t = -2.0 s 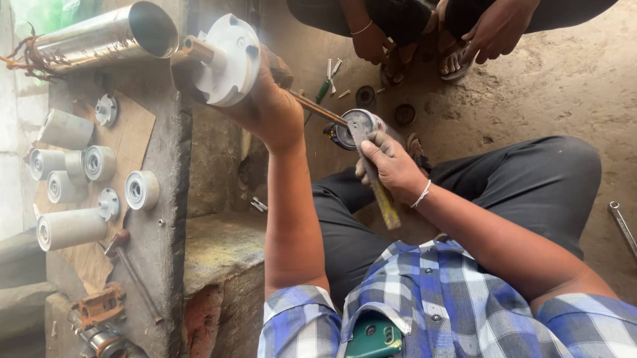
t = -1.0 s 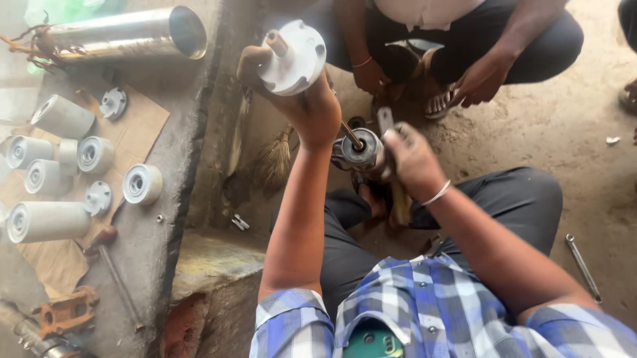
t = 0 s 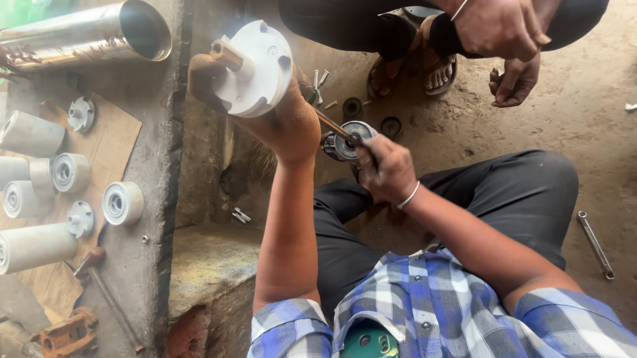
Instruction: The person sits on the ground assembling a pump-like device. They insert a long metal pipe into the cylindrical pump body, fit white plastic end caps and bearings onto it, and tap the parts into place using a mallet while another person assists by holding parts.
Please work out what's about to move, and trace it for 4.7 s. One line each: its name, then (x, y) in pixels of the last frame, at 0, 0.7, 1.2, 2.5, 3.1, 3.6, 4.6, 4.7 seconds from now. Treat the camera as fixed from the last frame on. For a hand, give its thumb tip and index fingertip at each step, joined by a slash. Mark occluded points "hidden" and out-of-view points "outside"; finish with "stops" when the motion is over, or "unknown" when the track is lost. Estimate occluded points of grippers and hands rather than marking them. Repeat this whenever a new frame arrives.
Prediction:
white plastic vaned disc: (254, 69) (260, 68) (229, 62) hidden hidden hidden hidden hidden
flat metal file with yellow end: (362, 151) (395, 139) (410, 139) (430, 86) (375, 103) (339, 121) (334, 122) (343, 129)
cylindrical pump body with long shaft: (354, 140) (353, 144) (356, 153) (352, 147) (352, 147) (347, 158) (352, 154) (351, 153)
left hand: (281, 66)/(263, 56) (289, 64)/(218, 58) (284, 72)/(176, 40) (341, 122)/(337, 112) (342, 127)/(338, 122) (280, 72)/(284, 72) (249, 86)/(275, 84) (254, 82)/(279, 80)
right hand: (359, 153)/(362, 149) (400, 132)/(387, 125) (413, 138)/(400, 134) (403, 114)/(406, 100) (363, 138)/(365, 124) (354, 138)/(353, 128) stops

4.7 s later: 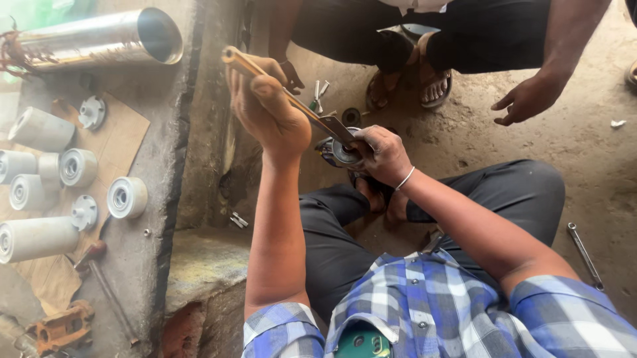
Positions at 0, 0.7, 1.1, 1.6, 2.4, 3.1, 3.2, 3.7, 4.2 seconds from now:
flat metal file with yellow end: (340, 132) (330, 121) (342, 134) (340, 134) (331, 116) (412, 136) (413, 152) (378, 124) (349, 118)
cylindrical pump body with long shaft: (345, 148) (347, 150) (347, 150) (345, 151) (341, 153) (364, 146) (367, 145) (359, 145) (338, 158)
left hand: (258, 79)/(281, 80) (257, 76)/(281, 76) (256, 82)/(280, 76) (259, 78)/(280, 73) (260, 73)/(285, 75) (258, 77)/(279, 79) (257, 81)/(278, 82) (255, 87)/(278, 86) (258, 49)/(268, 39)
right hand: (351, 139)/(349, 132) (352, 138)/(351, 132) (352, 139)/(349, 134) (349, 138)/(348, 132) (348, 137)/(351, 130) (392, 149)/(397, 145) (400, 162)/(405, 157) (375, 149)/(375, 142) (355, 134)/(350, 126)

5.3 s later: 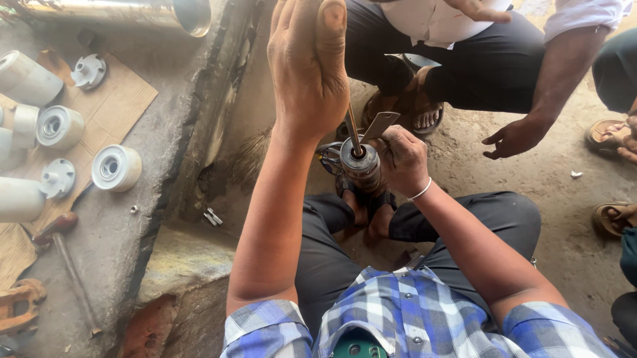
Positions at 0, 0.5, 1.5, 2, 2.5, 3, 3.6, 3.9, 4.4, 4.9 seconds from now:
white plastic vaned disc: hidden hidden hidden hidden hidden (318, 69) (302, 74) (311, 86) (320, 98) (321, 106)
flat metal file with yellow end: (379, 127) (360, 132) (357, 131) (356, 130) (419, 132) (368, 143) (374, 131) (357, 135) (409, 116) (388, 135)
left hand: (333, 14)/(343, 11) (329, 23)/(339, 4) (316, 13)/(325, 40) (324, 17)/(339, 23) (297, 23)/(314, 43) (288, 30)/(305, 48) (336, 62)/(332, 37) (339, 98)/(350, 70) (346, 102)/(349, 91) (361, 94)/(335, 97)
right hand: (372, 137)/(373, 134) (366, 139)/(364, 133) (368, 141)/(367, 130) (366, 139)/(365, 134) (386, 142)/(395, 138) (366, 155)/(367, 147) (370, 147)/(373, 140) (364, 151)/(364, 141) (386, 136)/(393, 138) (378, 154)/(383, 152)

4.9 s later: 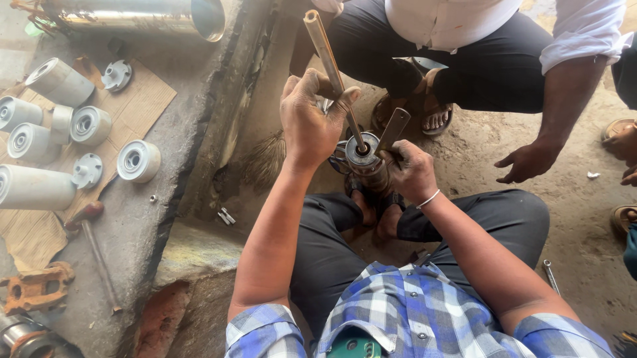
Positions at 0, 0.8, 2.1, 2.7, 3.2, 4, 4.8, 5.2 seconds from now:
white plastic vaned disc: (324, 103) hidden (273, 184) (218, 281) (330, 221) (456, 213) (477, 190) (537, 204)
flat metal file with yellow end: (392, 133) (360, 120) (358, 174) (136, 220) stops
left hand: (362, 91)/(338, 95) (341, 93)/(344, 52) (246, 163)/(259, 148) (198, 289)/(199, 278) (320, 222)/(318, 212) (76, 256)/(71, 254) (94, 292)/(74, 287) (296, 205)/(294, 199)
right hand: (383, 152)/(388, 150) (372, 138)/(369, 130) (374, 189)/(368, 179) (177, 241)/(156, 211) (339, 207)/(327, 203) (460, 208)/(452, 201) (485, 203)/(467, 191) (541, 200)/(537, 194)

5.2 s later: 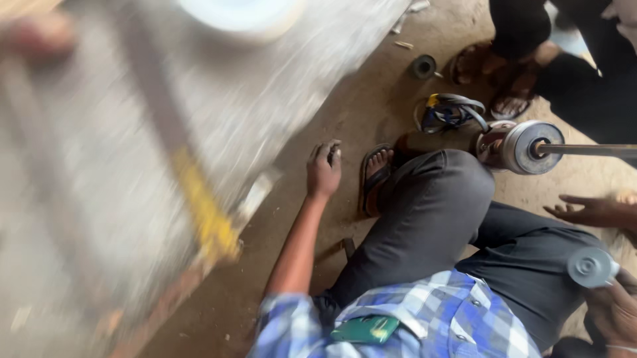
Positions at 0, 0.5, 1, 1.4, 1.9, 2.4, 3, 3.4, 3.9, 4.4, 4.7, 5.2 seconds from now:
white plastic vaned disc: (591, 267) (615, 321) (619, 305) (572, 227) (530, 200) hidden hidden outside outside outside outside (573, 163)
cylindrical pump body with long shaft: (532, 148) (532, 148) (532, 148) (532, 148) (532, 148) (532, 148) (577, 167) (601, 179) (630, 197) outside outside (548, 176)
left hand: (340, 142)/(340, 131) (375, 160)/(369, 147) (367, 151)/(363, 146) (344, 160)/(339, 153) outside outside outside outside outside outside (588, 133)/(624, 79) (487, 159)/(509, 101)
right hand: (602, 269)/(597, 258) (621, 306)/(614, 293) (629, 293)/(614, 268) (572, 215)/(561, 206) (561, 200)/(548, 196) unknown

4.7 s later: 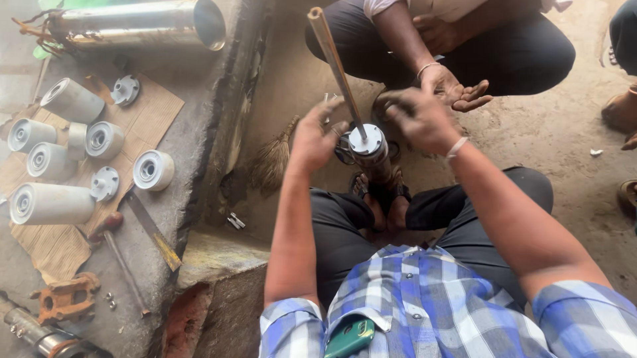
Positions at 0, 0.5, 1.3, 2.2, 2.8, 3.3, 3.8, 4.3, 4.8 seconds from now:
white plastic vaned disc: (365, 138) (365, 141) (364, 143) (364, 143) (335, 75) (340, 65) (347, 64) (359, 96) (359, 96)
left hand: (349, 126)/(343, 97) (365, 163)/(351, 127) (366, 159)/(351, 134) (369, 160)/(352, 109) (359, 95)/(298, 32) (363, 84)/(301, 29) (370, 84)/(306, 29) (352, 127)/(307, 78) (371, 146)/(369, 134)
right hand: (388, 111)/(380, 97) (386, 148)/(379, 116) (412, 198)/(411, 184) (411, 204)/(410, 188) (382, 158)/(380, 146) (372, 145)/(369, 138) (380, 143)/(373, 138) (380, 141)/(376, 129) (381, 136)/(376, 126)

